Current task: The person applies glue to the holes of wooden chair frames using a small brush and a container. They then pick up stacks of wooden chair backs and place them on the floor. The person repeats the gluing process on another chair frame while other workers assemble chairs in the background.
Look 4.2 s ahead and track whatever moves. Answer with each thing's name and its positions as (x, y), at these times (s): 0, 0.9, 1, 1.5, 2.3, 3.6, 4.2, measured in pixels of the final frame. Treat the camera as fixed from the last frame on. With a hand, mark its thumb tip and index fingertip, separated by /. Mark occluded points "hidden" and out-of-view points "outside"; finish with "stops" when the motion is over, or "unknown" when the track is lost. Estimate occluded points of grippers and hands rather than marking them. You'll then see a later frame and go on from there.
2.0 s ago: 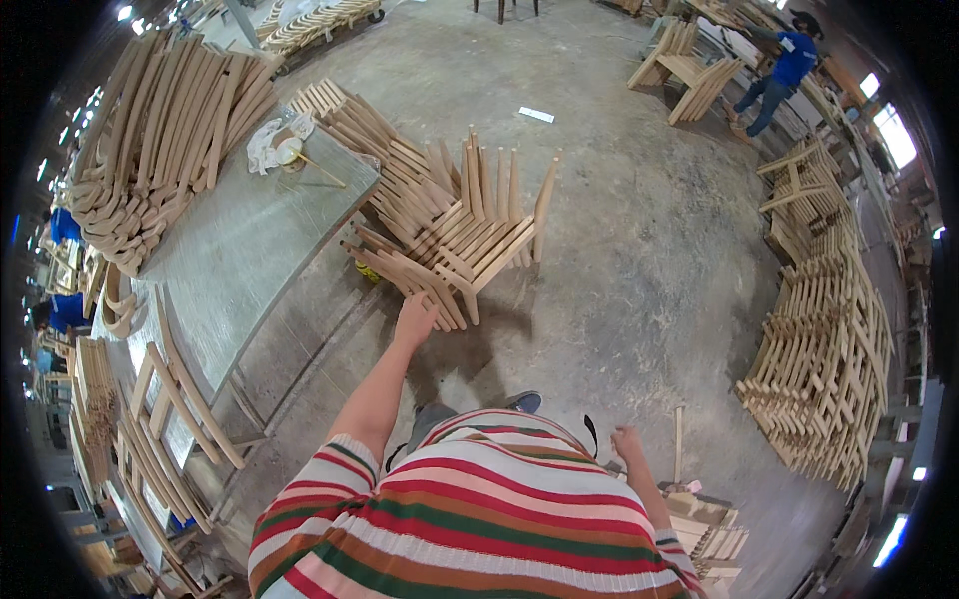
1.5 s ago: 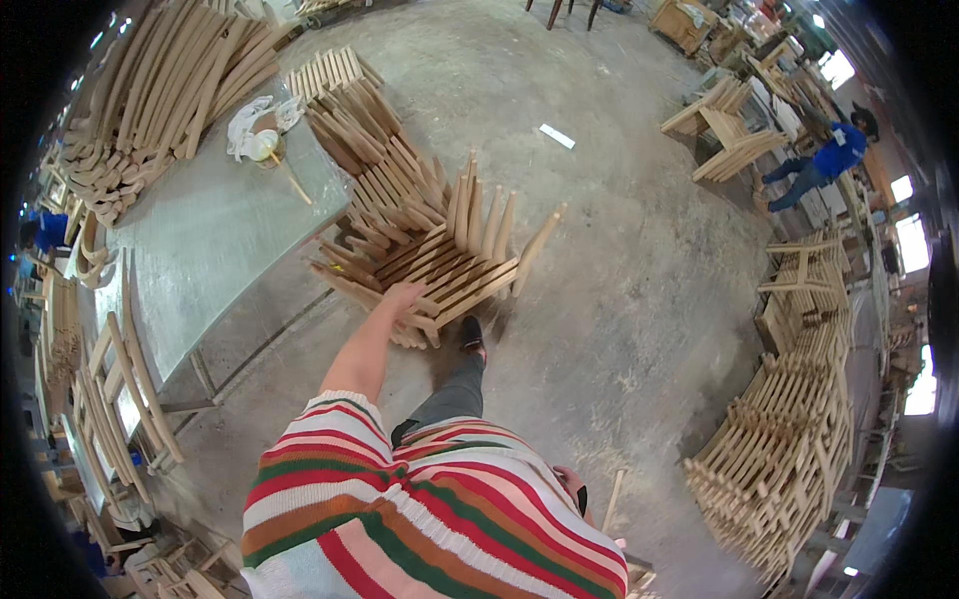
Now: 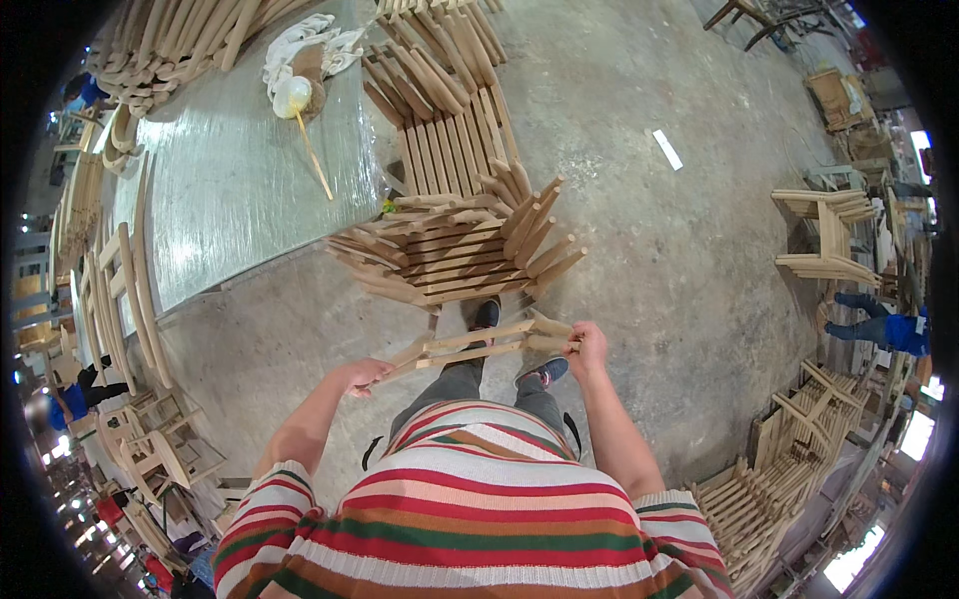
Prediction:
left hand: (386, 377)/(397, 372) (488, 230)/(493, 214) (632, 245)/(637, 236) (672, 294)/(665, 290) (820, 234)/(815, 231) stops
right hand: (578, 327)/(576, 323) (621, 441)/(614, 443) (634, 436)/(626, 438) (721, 414)/(717, 409) (784, 366)/(780, 363) (859, 254)/(856, 251) (834, 235)/(835, 236)

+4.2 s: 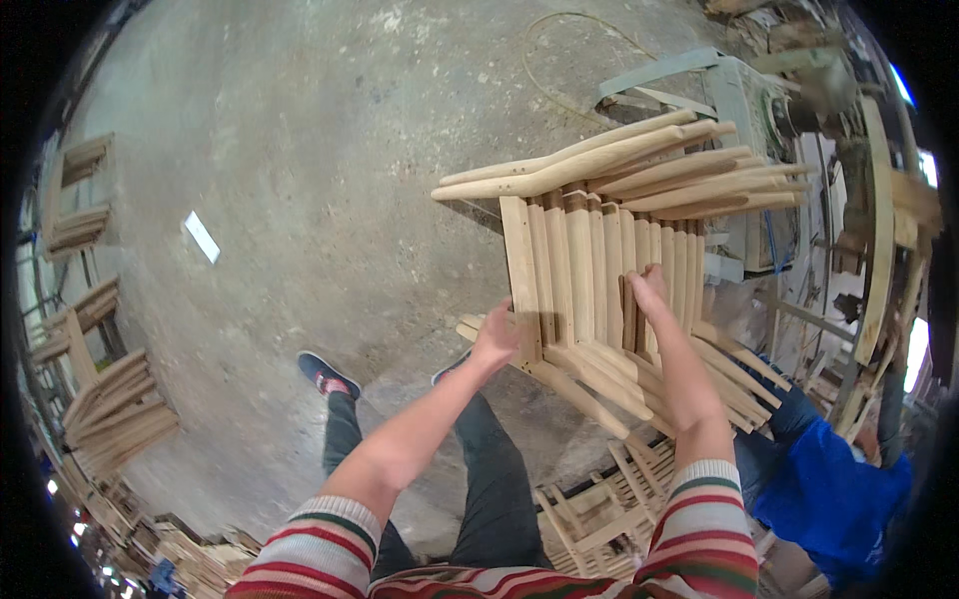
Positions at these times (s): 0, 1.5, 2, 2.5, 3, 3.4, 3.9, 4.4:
stack of wooden chair backs: (569, 276) (359, 296) (355, 295) (294, 360) (249, 390) (276, 384) (217, 466) (181, 518)
left hand: (521, 320)/(512, 294) (327, 299)/(327, 302) (321, 287)/(330, 297) (264, 363)/(291, 363) (221, 410)/(246, 403) (257, 370)/(280, 358) (220, 472)/(225, 457) (198, 534)/(194, 522)
right hand: (627, 273)/(649, 264) (383, 320)/(406, 295) (385, 272)/(384, 278) (325, 334)/(324, 344) (289, 355)/(300, 364) (296, 338)/(301, 350) (210, 430)/(222, 436) (160, 494)/(171, 496)

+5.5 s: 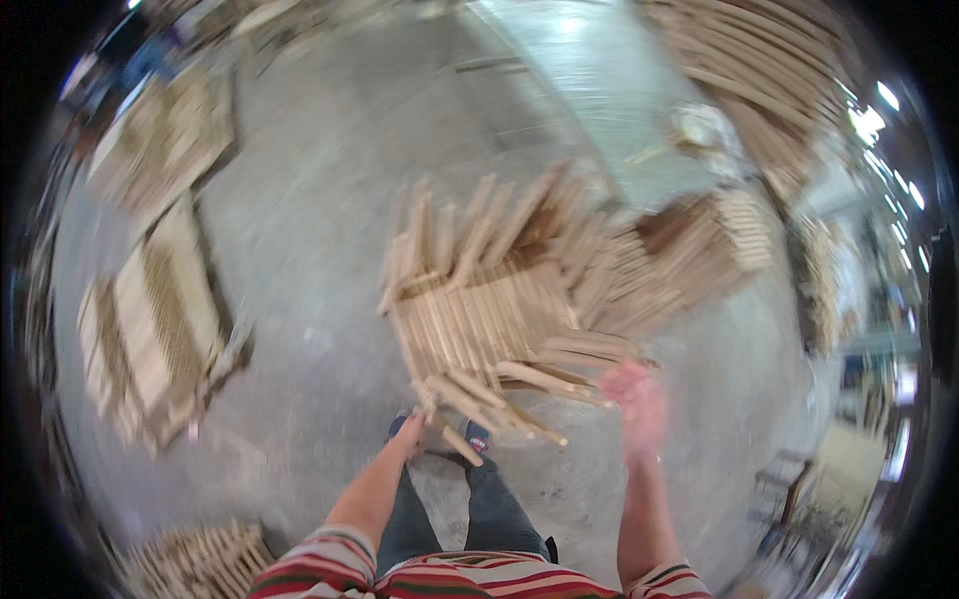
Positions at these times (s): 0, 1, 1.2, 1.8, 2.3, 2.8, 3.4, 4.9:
stack of wooden chair backs: outside outside outside outside outside outside outside (600, 595)
left hand: (428, 408)/(428, 412) (514, 546)/(512, 541) (532, 581)/(528, 580) (631, 587)/(625, 584) outside outside outside (598, 582)/(590, 575)
right hand: (639, 377)/(620, 362) outside outside outside outside outside outside outside

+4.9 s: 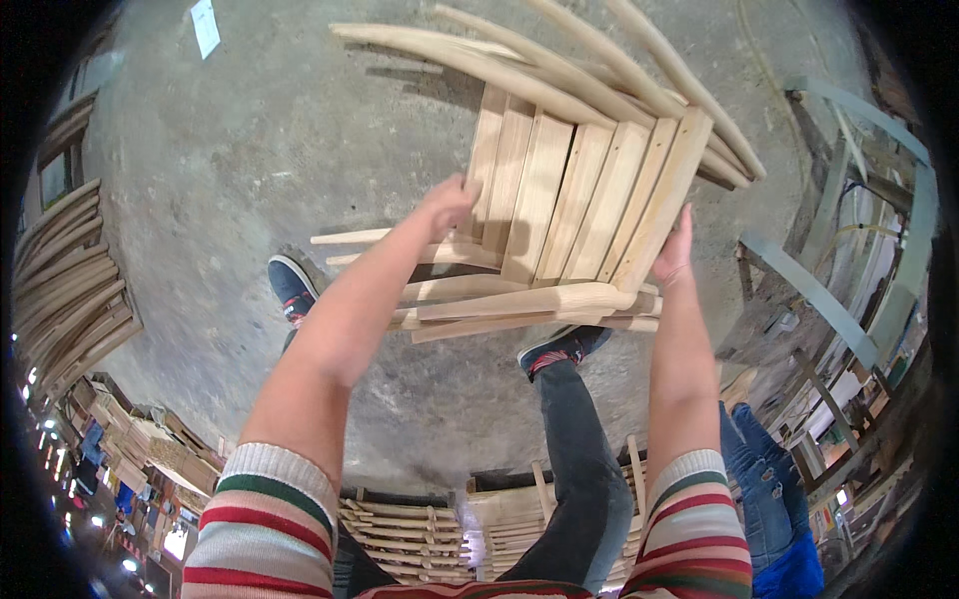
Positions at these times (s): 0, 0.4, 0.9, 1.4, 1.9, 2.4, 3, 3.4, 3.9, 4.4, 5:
stack of wooden chair backs: (577, 198) (544, 203) (511, 222) (334, 259) (462, 251) (473, 286) (405, 311) (325, 365) (168, 436) (139, 443) (92, 384)
left hand: (485, 183)/(470, 183) (457, 147)/(458, 159) (436, 172)/(447, 194) (215, 250)/(224, 249) (306, 242)/(367, 248) (343, 229)/(396, 257) (272, 281)/(339, 284) (219, 348)/(250, 333) (154, 462)/(158, 445) (139, 476)/(140, 459) (91, 415)/(105, 401)
right hand: (690, 203)/(646, 200) (650, 198)/(613, 194) (601, 202)/(559, 199) (469, 200)/(417, 206) (624, 218)/(546, 214) (621, 266)/(540, 260) (518, 239)/(452, 265) (352, 323)/(342, 318) (112, 422)/(140, 416) (109, 417)/(128, 424) unknown

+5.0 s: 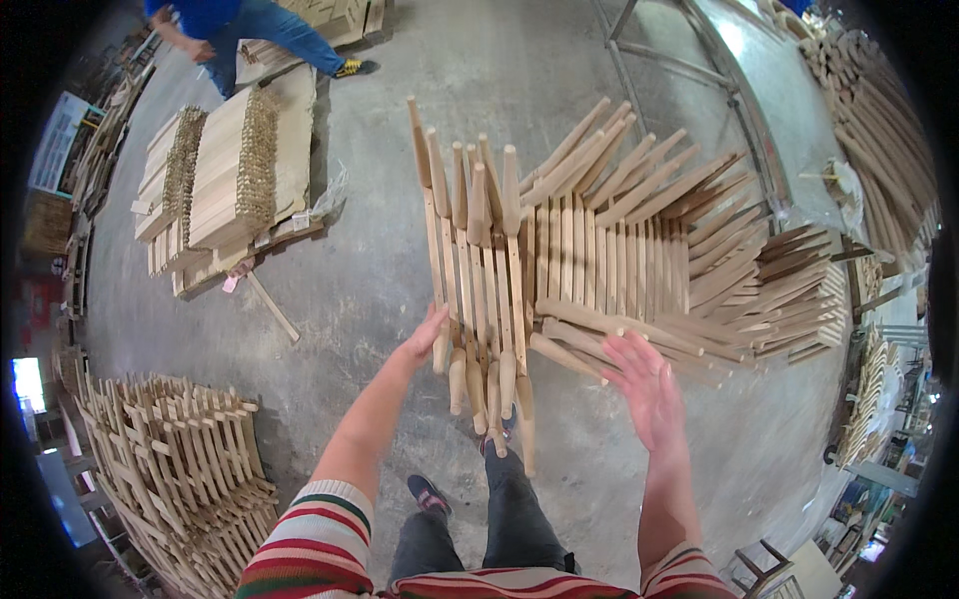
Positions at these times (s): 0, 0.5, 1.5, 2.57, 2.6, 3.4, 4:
stack of wooden chair backs: (479, 292) (471, 283) (476, 260) (479, 245) (478, 241) (468, 255) (487, 231)
left hand: (451, 303)/(443, 304) (463, 327)/(465, 310) (436, 165)/(443, 105) (470, 110)/(477, 124) (478, 112)/(481, 128) (480, 174)/(488, 181) (577, 123)/(568, 137)
right hand: (660, 362)/(631, 329) (526, 448)/(514, 444) (509, 407)/(481, 391) (516, 280)/(545, 276) (506, 274)/(536, 268) (464, 273)/(512, 256) (510, 200)/(539, 208)

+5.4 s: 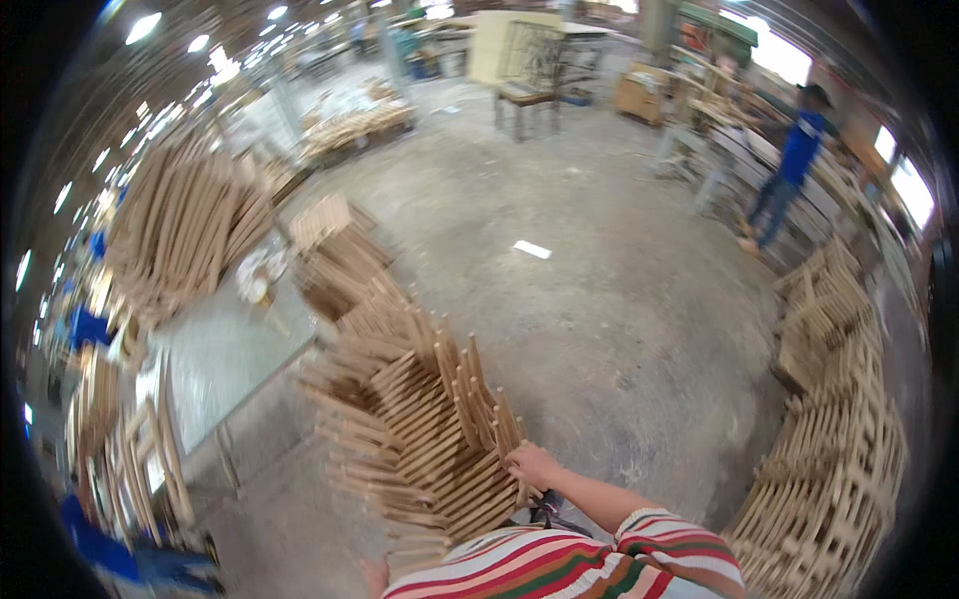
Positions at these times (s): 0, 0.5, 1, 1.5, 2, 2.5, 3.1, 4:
stack of wooden chair backs: (477, 497) (472, 513) (462, 516) (470, 522) (470, 522) (470, 522) hidden hidden
left hand: (387, 552)/(359, 548) (443, 558)/(432, 553) (419, 560)/(422, 558) outside outside outside outside outside
right hand: (510, 469)/(508, 459) (563, 491)/(564, 483) (582, 516)/(585, 506) (555, 524)/(552, 515) (561, 563)/(562, 556) outside/(487, 598) outside (336, 581)/(338, 573)

